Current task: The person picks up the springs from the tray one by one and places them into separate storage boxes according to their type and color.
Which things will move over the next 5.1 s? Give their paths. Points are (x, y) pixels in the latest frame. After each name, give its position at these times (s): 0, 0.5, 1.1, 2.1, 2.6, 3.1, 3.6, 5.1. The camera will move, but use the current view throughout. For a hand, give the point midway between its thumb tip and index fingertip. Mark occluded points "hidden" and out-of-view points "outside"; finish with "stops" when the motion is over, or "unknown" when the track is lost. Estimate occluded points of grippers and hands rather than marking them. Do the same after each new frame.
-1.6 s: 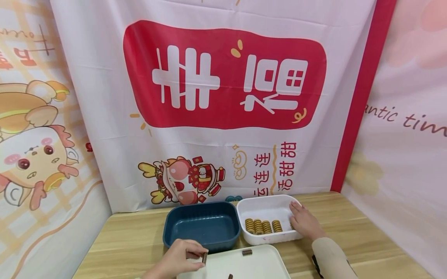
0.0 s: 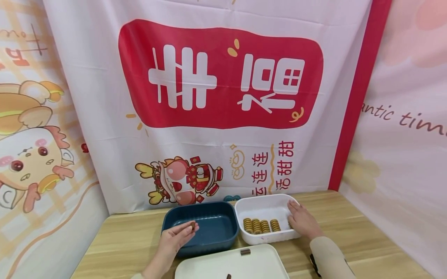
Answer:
small brown spring: (193, 226) (191, 222) (192, 229) (189, 238) (189, 238) hidden hidden (189, 237)
left hand: (191, 224) (191, 221) (192, 229) (188, 243) (188, 243) (186, 239) (187, 239) outside

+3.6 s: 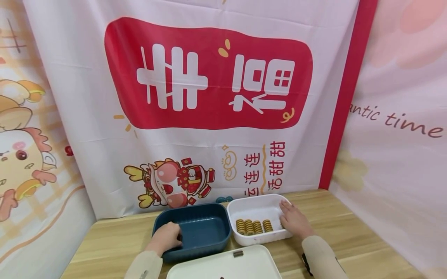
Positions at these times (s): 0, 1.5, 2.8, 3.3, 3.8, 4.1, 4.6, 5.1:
left hand: (178, 243) outside unknown

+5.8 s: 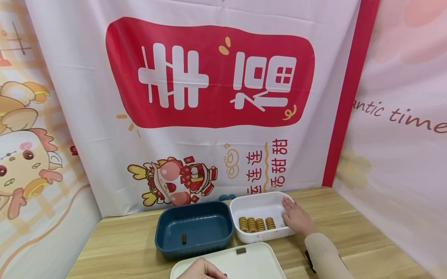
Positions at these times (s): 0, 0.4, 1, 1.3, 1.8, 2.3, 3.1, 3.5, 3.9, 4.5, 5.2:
small brown spring: hidden hidden (223, 274) (221, 268) (219, 263) (205, 239) (193, 233) hidden hidden hidden hidden
left hand: outside (224, 273) (224, 266) (221, 259) (219, 254) (203, 231) (192, 228) (185, 230) stops

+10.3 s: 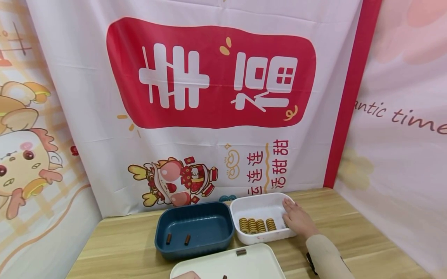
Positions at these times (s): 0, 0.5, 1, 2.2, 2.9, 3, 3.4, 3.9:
small brown spring: hidden hidden (200, 270) (188, 236) hidden hidden hidden hidden

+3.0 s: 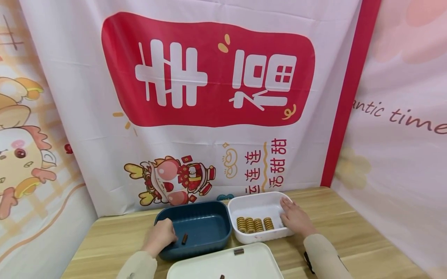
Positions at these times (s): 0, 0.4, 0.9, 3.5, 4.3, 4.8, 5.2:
left hand: (170, 238) (170, 237) (170, 237) outside outside outside outside

